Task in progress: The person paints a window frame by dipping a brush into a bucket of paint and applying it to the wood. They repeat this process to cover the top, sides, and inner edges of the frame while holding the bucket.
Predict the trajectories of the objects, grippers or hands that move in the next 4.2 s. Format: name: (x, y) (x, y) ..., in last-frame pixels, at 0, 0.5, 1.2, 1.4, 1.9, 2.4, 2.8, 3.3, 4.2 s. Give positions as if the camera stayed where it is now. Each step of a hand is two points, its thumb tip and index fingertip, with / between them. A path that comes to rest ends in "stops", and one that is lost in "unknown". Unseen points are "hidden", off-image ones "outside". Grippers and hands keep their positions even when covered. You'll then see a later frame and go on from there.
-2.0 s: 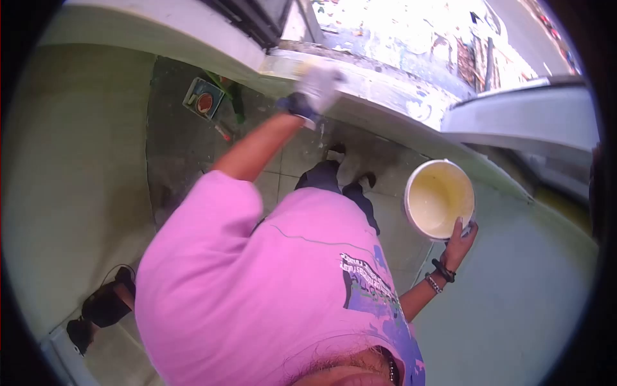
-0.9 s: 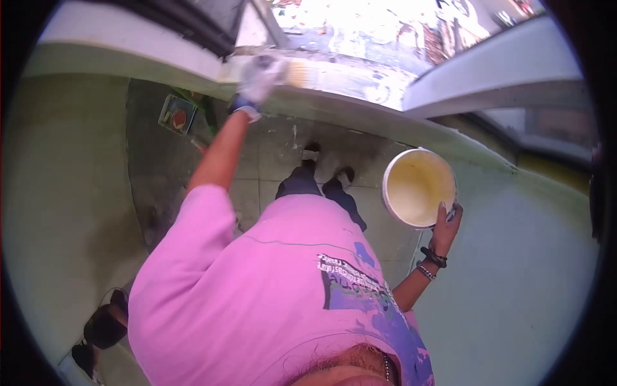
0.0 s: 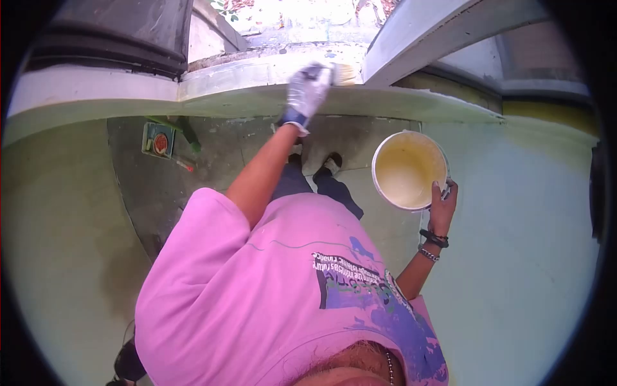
white paint bucket: (411, 171) (408, 167) (408, 162) (409, 164) (412, 160) (409, 166) (408, 164) (401, 161) (391, 161)
purple-handled paintbrush: (328, 73) (315, 77) (386, 141) (383, 143) (407, 157) (402, 135) (394, 149) (282, 82) (188, 78)
left hand: (323, 69)/(326, 72) (315, 79)/(319, 80) (387, 145)/(388, 142) (389, 150)/(394, 145) (404, 161)/(412, 159) (405, 141)/(404, 131) (395, 150)/(399, 145) (274, 76)/(276, 68) (191, 74)/(194, 75)
right hand: (436, 182)/(443, 179) (435, 179)/(441, 175) (434, 173)/(445, 168) (432, 176)/(444, 174) (433, 170)/(445, 166) (432, 173)/(446, 167) (431, 174)/(445, 168) (429, 174)/(442, 169) (422, 174)/(433, 169)

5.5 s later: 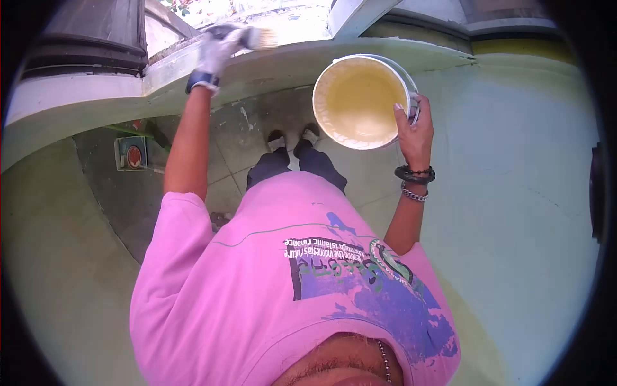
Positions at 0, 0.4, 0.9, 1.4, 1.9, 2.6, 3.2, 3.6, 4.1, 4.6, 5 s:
white paint bucket: (362, 103) (359, 104) (364, 104) (361, 103) (366, 103) (373, 96) (383, 102) (384, 102) (391, 104) (385, 97) (387, 98)
purple-handled paintbrush: (243, 37) (274, 39) (278, 41) (207, 62) (182, 59) (160, 74) (165, 55) (227, 22) (276, 2) outside outside
left hand: (239, 30)/(241, 29) (276, 33)/(276, 38) (277, 39)/(280, 37) (225, 64)/(225, 62) (200, 53)/(206, 45) (174, 70)/(175, 66) (160, 59)/(162, 56) (221, 21)/(225, 17) (284, 1)/(281, 2) outside outside
right hand: (398, 105)/(409, 97) (397, 105)/(407, 94) (400, 105)/(408, 96) (395, 106)/(404, 97) (401, 107)/(409, 99) (406, 97)/(411, 89) (413, 104)/(418, 100) (414, 105)/(420, 101) (419, 109)/(426, 107) (415, 100)/(422, 100) (417, 101)/(425, 102)

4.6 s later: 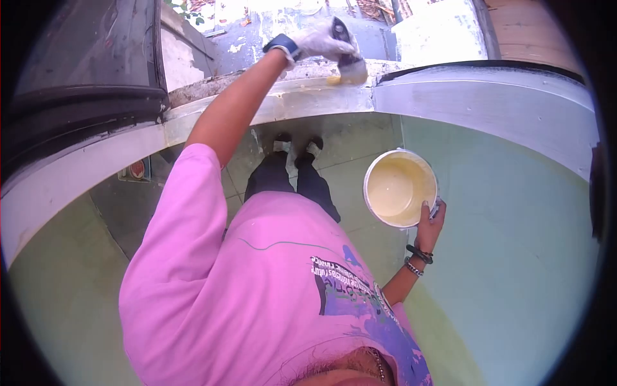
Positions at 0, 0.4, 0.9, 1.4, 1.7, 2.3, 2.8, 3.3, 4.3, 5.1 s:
white paint bucket: (400, 188) (402, 191) (403, 195) (402, 197) (404, 196) (401, 193) (403, 196) (405, 199) (410, 198) (408, 195)
purple-handled paintbrush: (347, 54) (351, 38) (342, 51) (329, 36) (280, 56) (259, 59) (248, 78) (356, 97) (228, 132) (340, 116)
left hand: (356, 52)/(352, 45) (359, 34)/(356, 32) (350, 41)/(344, 42) (333, 34)/(337, 37) (284, 51)/(285, 55) (266, 62)/(270, 60) (249, 74)/(256, 73) (354, 96)/(355, 95) (238, 134)/(241, 131) (338, 114)/(340, 110)

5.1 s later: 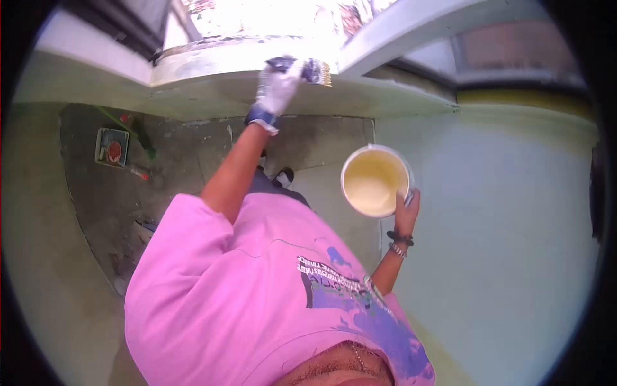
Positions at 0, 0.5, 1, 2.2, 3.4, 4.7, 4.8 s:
white paint bucket: (375, 181) (374, 177) (372, 171) (375, 171) (359, 220) (339, 213) (341, 214)
purple-handled paintbrush: (304, 69) (379, 165) (387, 160) (334, 48) (372, 28) (370, 204) (378, 196)
left hand: (302, 67)/(305, 64) (386, 171)/(382, 166) (390, 170)/(384, 166) (337, 44)/(339, 42) (379, 15)/(383, 14) (365, 222)/(368, 207) (373, 215)/(366, 199)
right hand: (399, 193)/(409, 188) (401, 188)/(412, 183) (401, 185)/(412, 181) (406, 189)/(417, 185) (379, 243)/(391, 241) (363, 246)/(379, 247) (364, 247)/(380, 248)

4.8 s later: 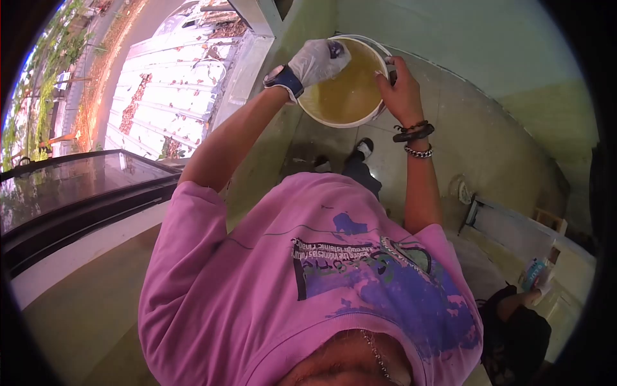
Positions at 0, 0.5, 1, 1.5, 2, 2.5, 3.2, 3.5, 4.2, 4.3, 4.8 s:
white paint bucket: (342, 83) (342, 82) (336, 81) (314, 85) (324, 90) (319, 88) (316, 89) (321, 81) (324, 81) (327, 79) (334, 69)
purple-handled paintbrush: (335, 50) (331, 53) (318, 76) (211, 74) (199, 48) (216, 52) (138, 9) hidden hidden hidden hidden
left hand: (348, 58)/(338, 60) (339, 58)/(332, 59) (323, 84)/(323, 79) (198, 85)/(202, 78) (198, 51)/(196, 45) (212, 55)/(213, 51) (139, 15)/(138, 7) unknown
right hand: (378, 75)/(387, 62) (378, 70)/(388, 58) (370, 73)/(381, 59) (346, 71)/(354, 56) (351, 76)/(358, 61) (346, 72)/(351, 57) (344, 74)/(350, 57) (350, 69)/(358, 55) (354, 70)/(363, 57) (357, 69)/(366, 56) (364, 63)/(376, 53)

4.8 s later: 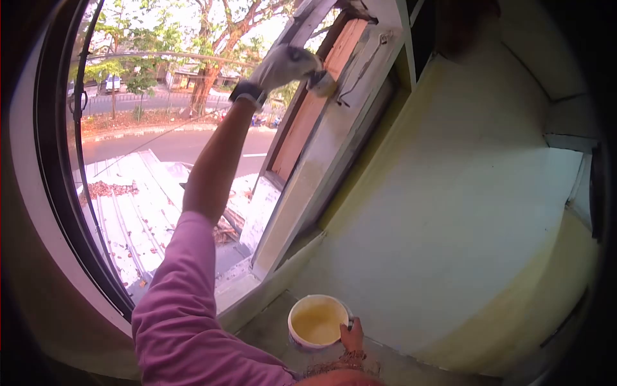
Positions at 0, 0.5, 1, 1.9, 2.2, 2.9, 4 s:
white paint bucket: (318, 322) (319, 322) (318, 321) (300, 319) (298, 323) (293, 327) (309, 312)
purple-handled paintbrush: (314, 75) (335, 42) (290, 141) (279, 326) (275, 335) (293, 326) (261, 229)
left hand: (319, 54)/(320, 56) (333, 30)/(337, 32) (280, 143)/(285, 138) (271, 326)/(271, 323) (262, 333)/(263, 332) (283, 331)/(286, 326) (258, 239)/(262, 228)
right hand: (341, 324)/(349, 319) (341, 323)/(350, 318) (341, 322)/(349, 316) (324, 313)/(329, 304) (321, 317)/(324, 306) (315, 319)/(318, 309) (335, 311)/(341, 304)

